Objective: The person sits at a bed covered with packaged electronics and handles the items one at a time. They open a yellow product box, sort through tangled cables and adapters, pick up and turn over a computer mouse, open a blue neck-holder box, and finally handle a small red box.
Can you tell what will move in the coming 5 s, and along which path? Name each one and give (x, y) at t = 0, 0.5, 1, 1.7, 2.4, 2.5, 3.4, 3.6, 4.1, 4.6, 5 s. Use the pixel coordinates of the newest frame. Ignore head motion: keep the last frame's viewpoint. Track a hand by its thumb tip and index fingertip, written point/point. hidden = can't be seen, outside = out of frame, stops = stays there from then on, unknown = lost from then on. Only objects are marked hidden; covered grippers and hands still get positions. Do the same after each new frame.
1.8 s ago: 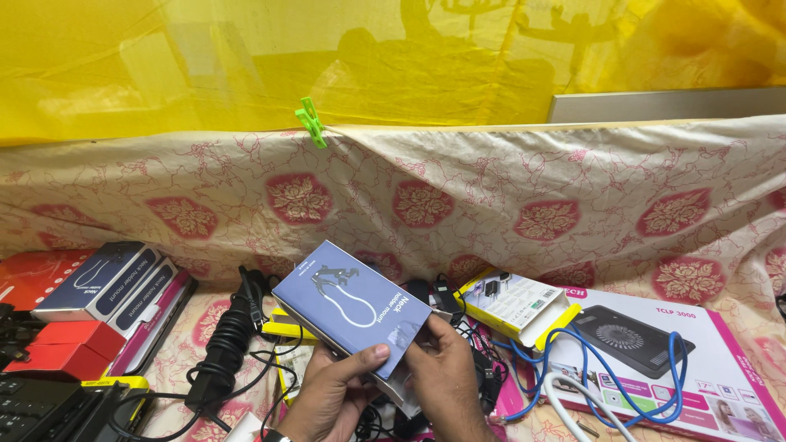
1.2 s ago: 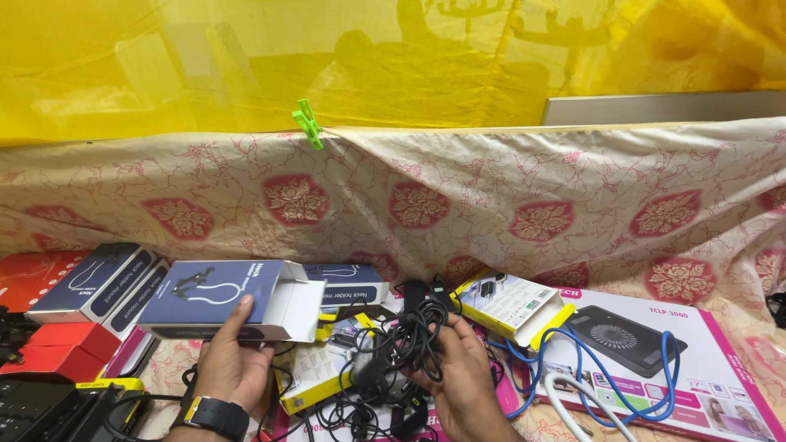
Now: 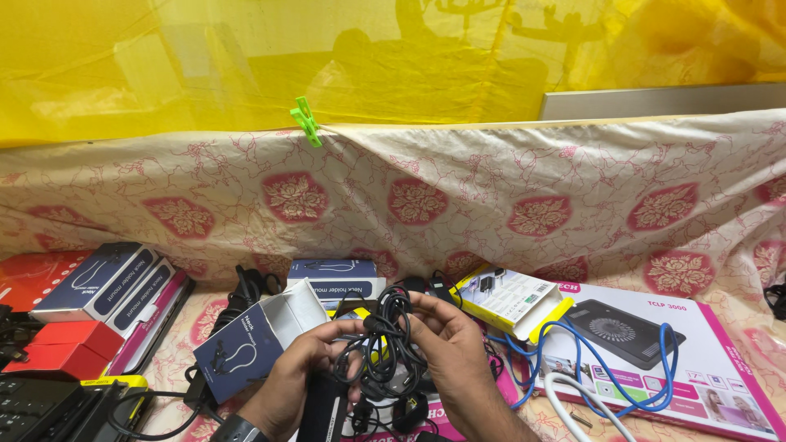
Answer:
black power adapter with cable: (362, 365) (348, 354) (349, 349) (363, 350) (363, 351) (363, 351) (361, 364) (361, 363) (351, 357) (353, 359) (342, 360)
left hand: (341, 343)/(370, 333) (357, 335)/(368, 315) (359, 326)/(354, 300) (375, 347)/(370, 315) (370, 338)/(374, 320) (372, 341)/(378, 329) (354, 330)/(373, 324) (349, 336)/(360, 332) (348, 335)/(344, 329) (365, 332)/(362, 323) (336, 325)/(358, 325)
right hand: (404, 318)/(400, 298) (412, 317)/(396, 297) (397, 328)/(399, 298) (403, 320)/(401, 329) (399, 329)/(399, 319) (402, 326)/(402, 320) (390, 337)/(403, 332) (395, 342)/(399, 328) (377, 342)/(391, 351) (402, 360)/(391, 347) (427, 337)/(410, 332)

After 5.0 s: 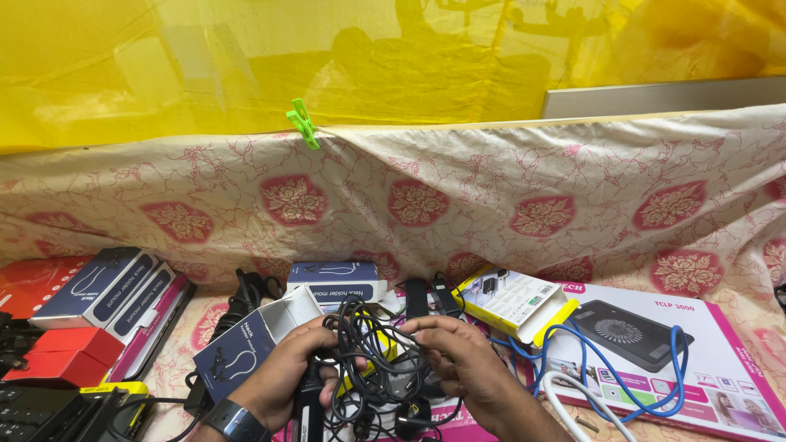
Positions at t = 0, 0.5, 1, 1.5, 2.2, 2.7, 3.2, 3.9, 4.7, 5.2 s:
black power adapter with cable: (344, 366) (342, 374) (330, 387) (348, 389) (314, 392) (282, 371) (253, 343) (328, 382) (280, 333) (249, 332)
left hand: (337, 331)/(359, 330) (345, 332)/(357, 319) (348, 317)/(347, 330) (383, 354)/(355, 312) (308, 303)/(333, 308) (248, 286)/(267, 265) (266, 334)/(226, 266) (330, 288)/(342, 254) (248, 273)/(253, 272) (199, 288)/(206, 285)
right hand: (430, 342)/(412, 337) (409, 363)/(392, 367) (391, 399)/(372, 399) (387, 369)/(390, 366) (423, 332)/(412, 334) (434, 368)/(440, 366) (567, 301)/(554, 289) (377, 350)/(394, 300) (436, 313)/(438, 321) (512, 291)/(513, 288)

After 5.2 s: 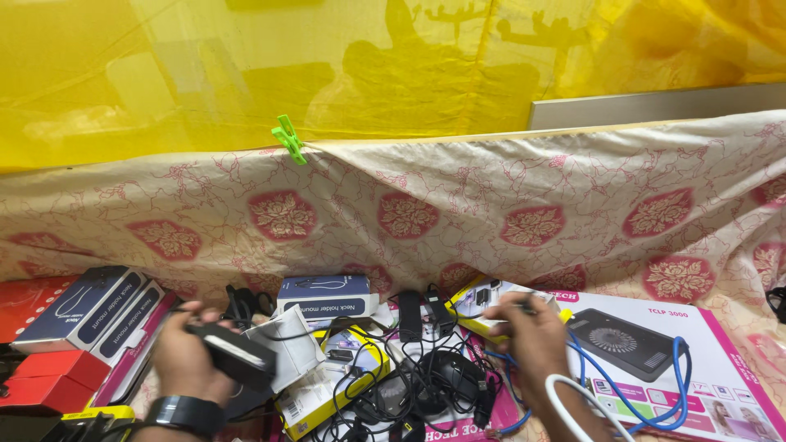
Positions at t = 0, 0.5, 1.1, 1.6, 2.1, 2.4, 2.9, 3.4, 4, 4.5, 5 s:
blue neck-holder box: (280, 350) (280, 350) (280, 350) (243, 361) (251, 343) (252, 332) (359, 313) (431, 304) stops
black power adapter with cable: (236, 354) (424, 363) (402, 335) (398, 299) (388, 330) stops
blue neck-holder box: (80, 307) (80, 307) (80, 307) (80, 307) (80, 307) (80, 307) (80, 307) (80, 307) (80, 307) (106, 307) (96, 305)
left hand: (187, 306)/(194, 303) (409, 369)/(398, 321) (392, 386)/(386, 328) (299, 394)/(299, 334) (279, 392)/(296, 358) (270, 369)/(288, 349) (334, 383)/(339, 357) (306, 365)/(306, 352) (143, 360)/(130, 334) (115, 345)/(70, 321) (98, 317)/(55, 308)
right hand: (505, 302)/(506, 299) (413, 336)/(420, 331) (417, 329)/(416, 310) (362, 331)/(370, 313) (333, 371)/(331, 352) (280, 386)/(296, 351) (378, 331)/(375, 331) (319, 358)/(314, 355) (163, 393)/(164, 387) (156, 399)/(152, 393) (191, 368)/(189, 365)

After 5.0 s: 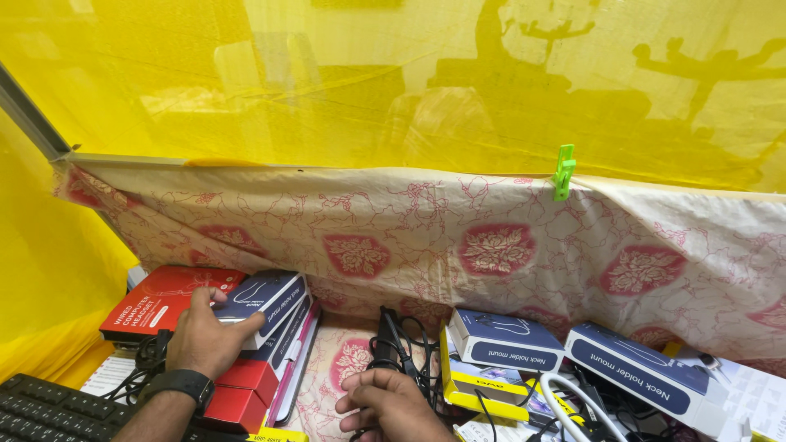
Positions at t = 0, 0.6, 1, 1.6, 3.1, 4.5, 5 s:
blue neck-holder box: (260, 304) (389, 335) (537, 379) (558, 380) (537, 363) (459, 356) (459, 356)
black power adapter with cable: hidden hidden hidden hidden (617, 412) (493, 406) (502, 411)
left hand: (260, 318)/(218, 300) (385, 375)/(330, 348) (530, 436)/(466, 371) (535, 382)/(540, 372) (536, 384)/(526, 374) (528, 402)/(509, 382) (532, 388)/(518, 380)
right hand: (355, 393)/(348, 387) (440, 358)/(420, 357) (549, 404)/(532, 368) (629, 433)/(598, 378) (599, 426)/(599, 425) (704, 395)/(673, 391) (681, 399)/(646, 385)

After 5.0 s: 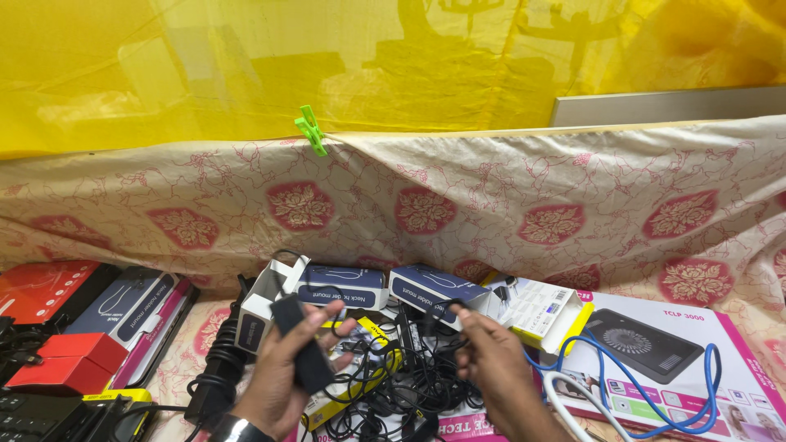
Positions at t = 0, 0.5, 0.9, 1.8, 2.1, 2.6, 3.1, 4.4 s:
black power adapter with cable: (302, 344) (415, 357) (397, 339) hidden hidden hidden hidden hidden
blue neck-holder box: (124, 303) (124, 303) (124, 303) (124, 303) (135, 304) (147, 304) (171, 299) (342, 331)
left hand: (311, 319)/(313, 316) (388, 355)/(383, 314) (362, 357)/(377, 338) (164, 338)/(162, 337) (143, 329)/(109, 313) (161, 339)/(116, 316) (168, 302)/(129, 290) (272, 300)/(292, 290)
right hand: (466, 316)/(452, 310) (397, 389)/(411, 324) (366, 384)/(371, 377) (185, 355)/(176, 370) (166, 358)/(163, 367) (185, 343)/(187, 354) (198, 345)/(201, 355) (414, 331)/(385, 336)

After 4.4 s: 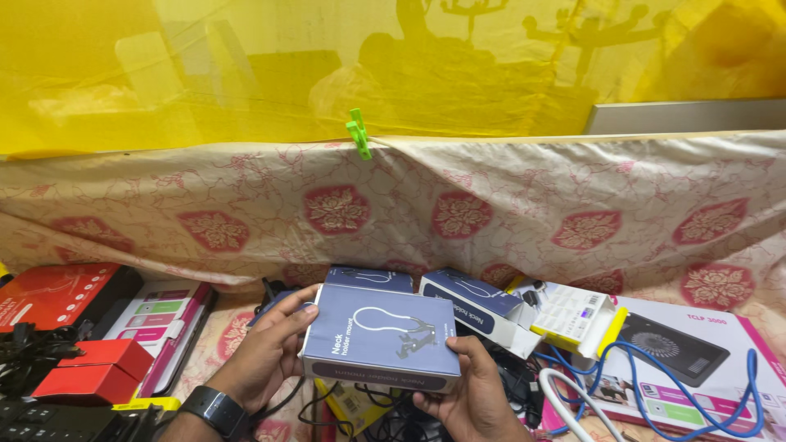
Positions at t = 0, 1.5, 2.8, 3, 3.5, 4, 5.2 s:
blue neck-holder box: (381, 336) (390, 318) (370, 305) (369, 302) (359, 292) (312, 280) (415, 296)
black power adapter with cable: hidden (411, 355) hidden hidden (406, 341) (388, 322) (393, 375)
left hand: (309, 305)/(325, 294) (370, 319)/(389, 315) (372, 326)/(387, 322) (365, 316)/(374, 322) (347, 306)/(359, 309) (294, 279)/(301, 273) (388, 338)/(395, 325)
right hand: (453, 337)/(419, 341) (432, 367)/(454, 306) (422, 348)/(415, 318) (418, 350)/(425, 329) (417, 337)/(426, 326) (425, 340)/(431, 338) (456, 325)/(438, 304)

